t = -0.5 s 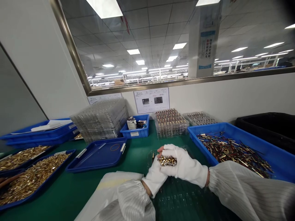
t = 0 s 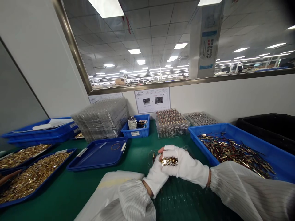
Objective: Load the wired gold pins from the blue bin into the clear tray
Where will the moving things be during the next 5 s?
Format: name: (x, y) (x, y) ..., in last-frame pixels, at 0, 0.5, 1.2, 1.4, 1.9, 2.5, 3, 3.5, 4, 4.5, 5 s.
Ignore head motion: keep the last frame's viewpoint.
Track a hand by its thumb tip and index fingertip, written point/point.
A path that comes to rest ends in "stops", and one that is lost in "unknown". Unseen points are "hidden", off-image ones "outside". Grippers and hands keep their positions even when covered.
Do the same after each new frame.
bunch of wired gold pins: (169, 161) (169, 165) (169, 164) (168, 163) (166, 162) (164, 159) (164, 159) (164, 159) (167, 159) stops
right hand: (165, 171)/(159, 162) (165, 172)/(160, 168) (165, 171)/(160, 167) (165, 173)/(157, 154) (162, 172)/(158, 147) (162, 172)/(160, 146) (162, 170)/(160, 147) (163, 167)/(160, 147) (165, 174)/(159, 152) stops

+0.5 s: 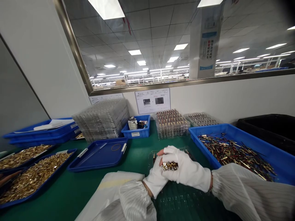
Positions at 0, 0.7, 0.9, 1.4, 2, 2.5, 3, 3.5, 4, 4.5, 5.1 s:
bunch of wired gold pins: (170, 166) (169, 164) (169, 164) (166, 162) (165, 159) (164, 159) (164, 159) (167, 160) (167, 160) (167, 158) (173, 159)
right hand: (165, 173)/(160, 169) (165, 172)/(160, 168) (165, 174)/(158, 154) (163, 173)/(159, 148) (162, 173)/(160, 147) (163, 170)/(160, 148) (163, 167)/(161, 148) (165, 175)/(160, 152) (166, 175)/(160, 153) (165, 170)/(160, 152) (182, 137)/(171, 146)

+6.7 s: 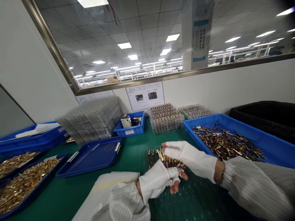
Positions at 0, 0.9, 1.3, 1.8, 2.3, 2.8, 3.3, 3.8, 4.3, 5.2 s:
bunch of wired gold pins: (168, 159) (171, 164) (160, 148) (160, 148) (160, 149) (160, 149) (159, 147) (145, 142) (148, 142) (161, 149)
wired gold pin: hidden hidden hidden hidden hidden hidden (171, 147) (169, 164) (167, 182) (173, 180)
left hand: (182, 169)/(184, 165) (185, 174)/(188, 180) (167, 148)/(166, 157) (166, 149)/(166, 159) (166, 149)/(166, 156) (166, 149)/(166, 158) (169, 150)/(167, 154) (154, 140)/(156, 142) (156, 141)/(159, 143) (168, 148)/(168, 156)
right hand: (168, 150)/(161, 146) (167, 156)/(161, 154) (171, 140)/(166, 139) (167, 153)/(166, 136) (167, 148)/(166, 138) (167, 149)/(166, 141) (171, 147)/(171, 145) unknown

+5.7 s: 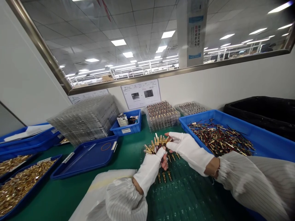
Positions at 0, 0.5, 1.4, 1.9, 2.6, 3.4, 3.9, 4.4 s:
wired gold pin: hidden hidden (169, 144) (173, 142) (181, 173) (180, 169) (184, 170) (184, 170)
left hand: (166, 147)/(165, 153) (165, 146)/(164, 153) (161, 144)/(163, 146) (165, 147)/(163, 155) (160, 143)/(162, 148) (160, 144)/(164, 149) (163, 144)/(166, 153) (168, 146)/(164, 154)
right hand: (167, 145)/(164, 135) (167, 145)/(166, 143) (174, 145)/(172, 145) (177, 140)/(176, 140) (179, 170)/(179, 170) (184, 178)/(176, 169) (170, 154)/(168, 154) (172, 147)/(172, 146)

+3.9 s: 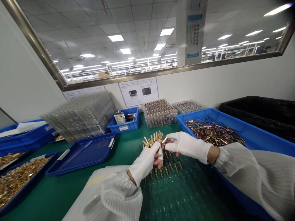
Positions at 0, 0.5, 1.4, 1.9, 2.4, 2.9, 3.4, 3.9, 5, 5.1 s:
bunch of wired gold pins: (154, 141) (156, 143) (154, 142) (156, 143) (163, 161) (162, 162) (160, 157) (157, 148) (139, 137) (141, 137)
left hand: (160, 140)/(163, 149) (165, 143)/(161, 150) (162, 143)/(163, 148) (163, 142)/(166, 150) (169, 163)/(169, 155) (168, 164)/(167, 159) unknown
right hand: (167, 150)/(165, 150) (169, 143)/(169, 142) unknown

